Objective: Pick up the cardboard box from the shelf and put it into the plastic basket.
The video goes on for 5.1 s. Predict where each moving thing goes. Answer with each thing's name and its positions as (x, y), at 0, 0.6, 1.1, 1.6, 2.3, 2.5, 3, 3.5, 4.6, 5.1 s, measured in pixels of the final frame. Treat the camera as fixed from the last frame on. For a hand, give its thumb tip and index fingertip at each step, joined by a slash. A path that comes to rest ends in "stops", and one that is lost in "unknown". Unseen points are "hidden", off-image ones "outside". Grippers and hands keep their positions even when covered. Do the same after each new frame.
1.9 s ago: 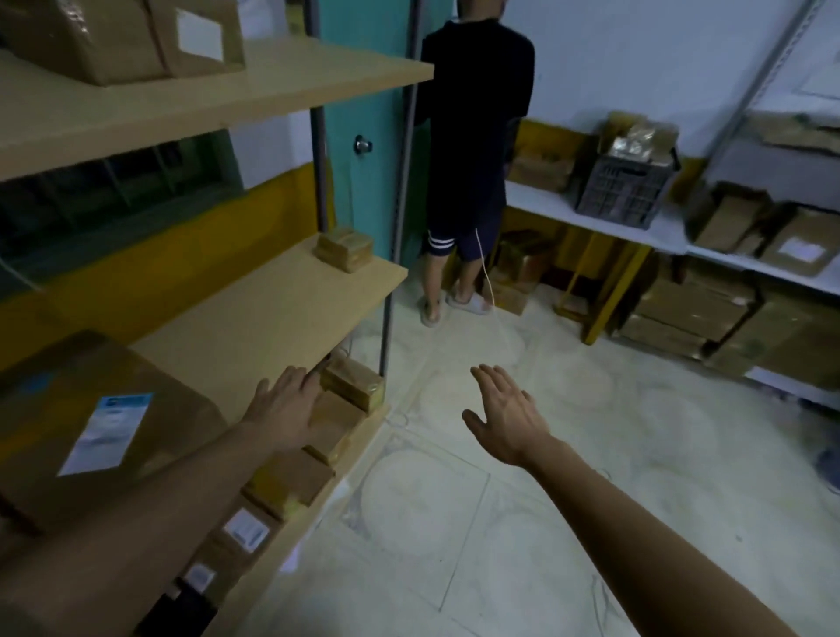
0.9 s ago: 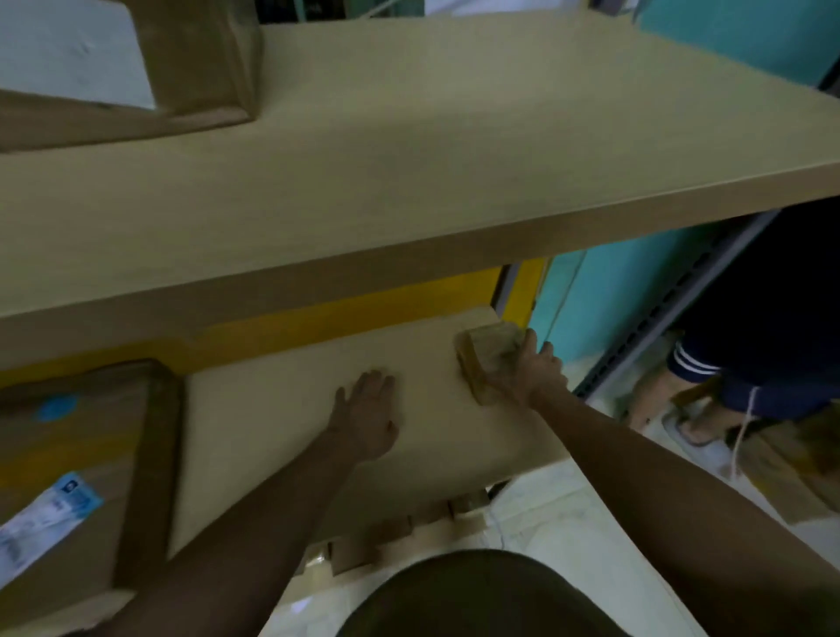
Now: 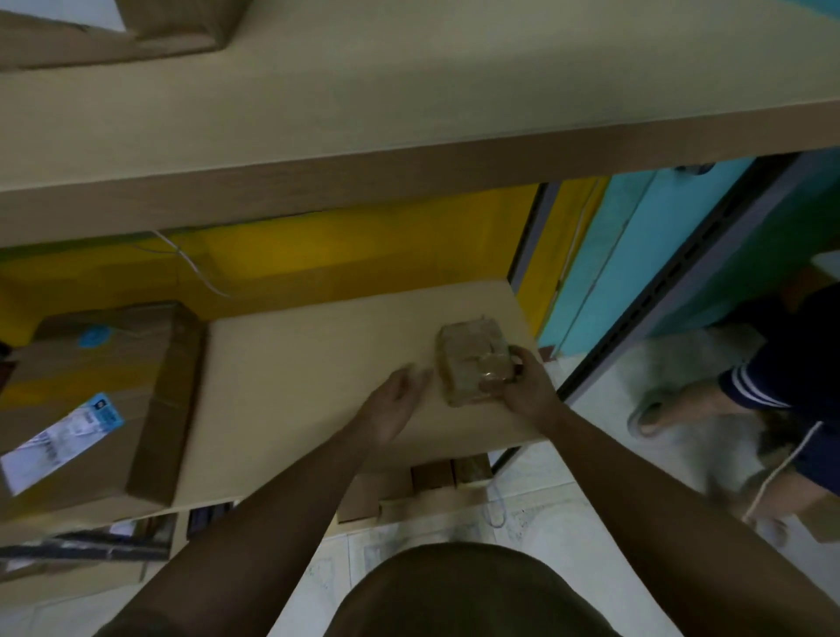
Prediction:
small tape-wrapped cardboard box: (472, 360) (450, 384) (429, 380) (437, 370) (380, 405) (294, 430) outside outside hidden outside
left hand: (426, 376)/(413, 367) (408, 389)/(420, 375) (434, 370)/(406, 351) (435, 359)/(406, 331) (357, 399)/(337, 357) (229, 446)/(235, 396) outside unknown
right hand: (479, 387)/(505, 353) (479, 357)/(473, 354) (448, 357)/(453, 343) (466, 350)/(468, 335) (408, 369)/(409, 336) (324, 393)/(327, 371) outside outside outside outside

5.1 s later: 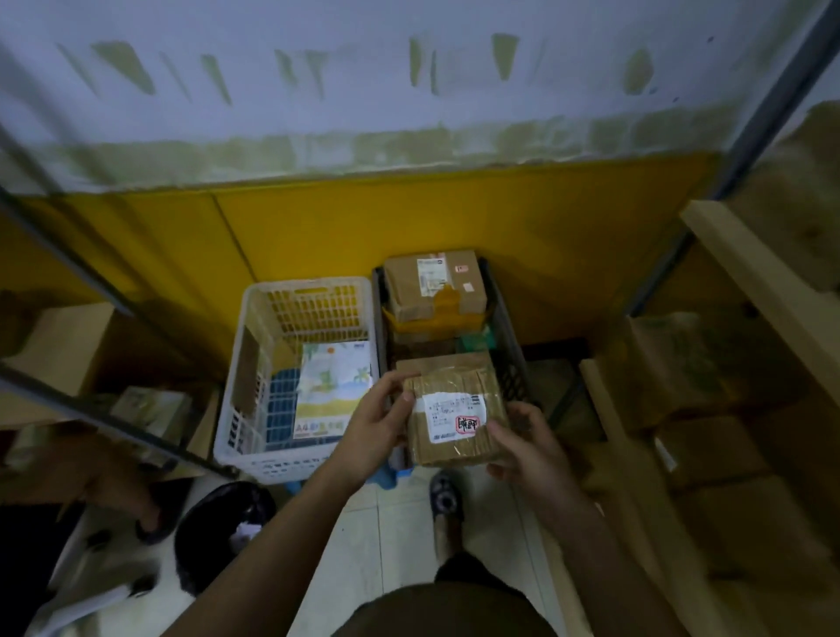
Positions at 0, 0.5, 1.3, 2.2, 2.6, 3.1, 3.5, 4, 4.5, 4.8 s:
small tape-wrapped cardboard box: (454, 414) (461, 332) (446, 318) (425, 328) (416, 346) (413, 367) (411, 365) (410, 363) hidden hidden
left hand: (407, 393)/(419, 384) (431, 315)/(440, 311) (404, 297)/(406, 297) (427, 392)/(417, 359) (429, 394)/(419, 362) (438, 420)/(416, 368) (436, 423)/(413, 368) (423, 396)/(418, 362) (392, 353)/(401, 318) (375, 315)/(393, 280)
right hand: (487, 425)/(496, 408) (464, 337)/(469, 338) (452, 322)/(463, 315) (426, 322)/(435, 335) (422, 344)/(436, 347) (415, 366)/(431, 367) unknown

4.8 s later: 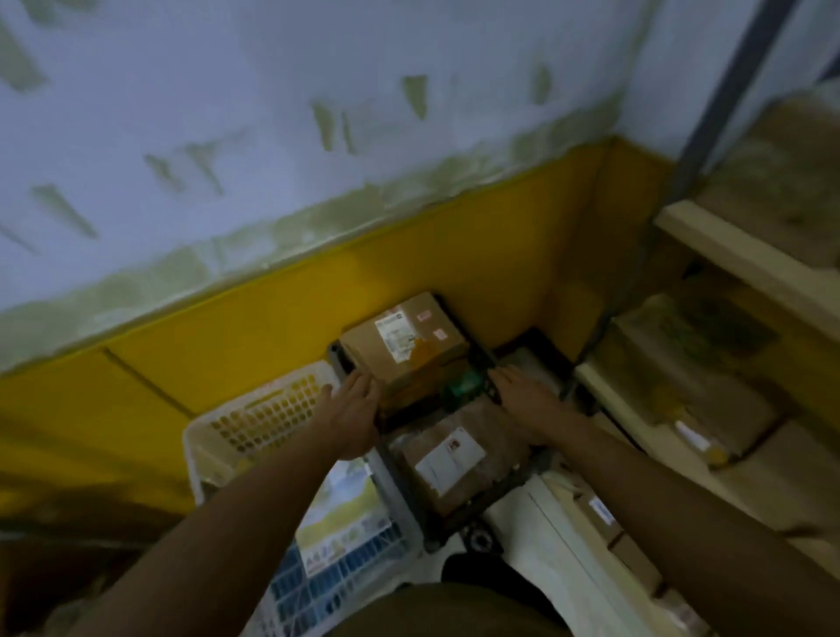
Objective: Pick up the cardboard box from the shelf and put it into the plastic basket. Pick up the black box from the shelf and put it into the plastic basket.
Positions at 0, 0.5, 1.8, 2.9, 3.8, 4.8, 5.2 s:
left hand: (379, 424)/(381, 373) (678, 534)/(714, 478) unknown
right hand: (497, 393)/(493, 363) outside unknown

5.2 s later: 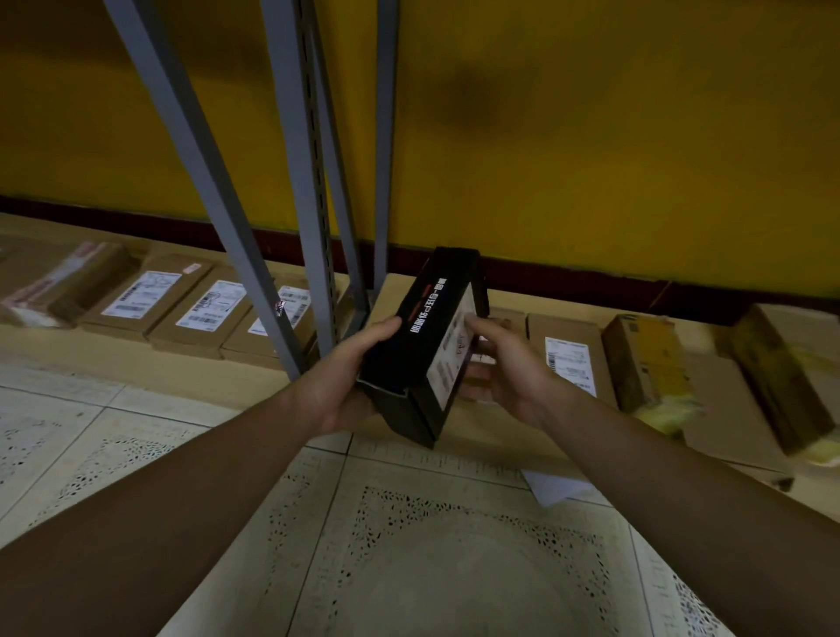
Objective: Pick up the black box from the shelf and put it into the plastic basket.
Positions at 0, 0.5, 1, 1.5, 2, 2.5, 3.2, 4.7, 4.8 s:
black box with white label: (425, 344) (425, 393) (295, 431) outside hidden hidden hidden hidden hidden
left hand: (401, 322)/(425, 329) (413, 380)/(410, 348) (266, 400)/(286, 384) unknown
right hand: (462, 320)/(460, 325) (471, 353)/(486, 332) (358, 384)/(381, 381) outside unknown

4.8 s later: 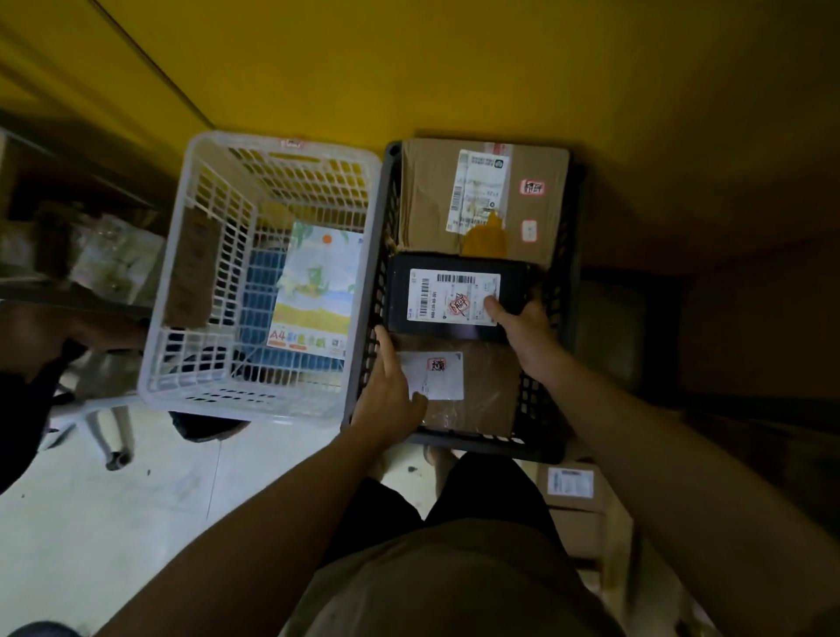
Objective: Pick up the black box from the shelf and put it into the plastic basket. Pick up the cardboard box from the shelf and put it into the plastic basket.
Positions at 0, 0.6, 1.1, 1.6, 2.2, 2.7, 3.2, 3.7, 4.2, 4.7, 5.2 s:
black box with white label: (461, 297) (458, 299) (457, 305) (441, 317) (441, 317) hidden hidden hidden hidden hidden hidden
left hand: (420, 396)/(378, 326) (409, 421)/(401, 349) (374, 386)/(376, 336) (398, 311)/(419, 241) outside outside outside outside outside outside outside
right hand: (484, 301)/(493, 289) (481, 303)/(504, 285) (495, 311)/(532, 292) (567, 386)/(632, 351) outside outside outside outside outside outside outside

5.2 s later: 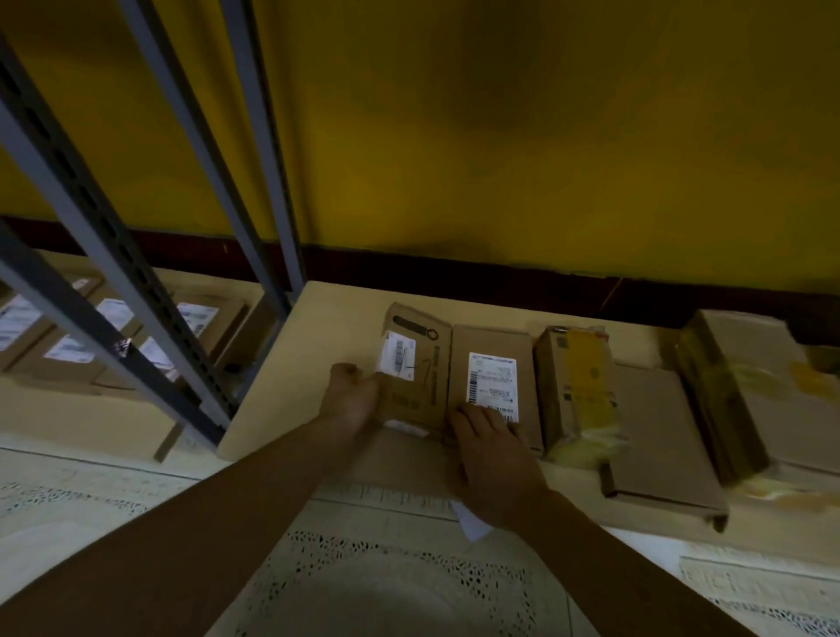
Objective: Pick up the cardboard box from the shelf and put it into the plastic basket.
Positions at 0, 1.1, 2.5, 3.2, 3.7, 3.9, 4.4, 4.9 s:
narrow flat cardboard box with black print: (412, 369) (411, 367) (392, 386) stops
flat cardboard box with large white label: (493, 386) (493, 386) (493, 386) (490, 345) (470, 399) (480, 403) stops
cardboard box with yellow tape: (579, 393) (579, 393) (579, 393) (579, 393) (579, 393) (579, 393) (579, 393) (527, 328)
left hand: (384, 372)/(357, 364) (363, 322)/(376, 350) (371, 456)/(391, 396) (339, 456)/(366, 394) (362, 453)/(387, 396) (366, 450)/(393, 397) (397, 433)/(399, 380) (480, 372)/(487, 379)
right hand: (451, 466)/(451, 412) (463, 371)/(453, 348) (481, 514)/(470, 442) (520, 349)/(525, 318) (488, 468)/(478, 441) (480, 454)/(469, 426) (507, 392)/(519, 363) (526, 348)/(571, 310)

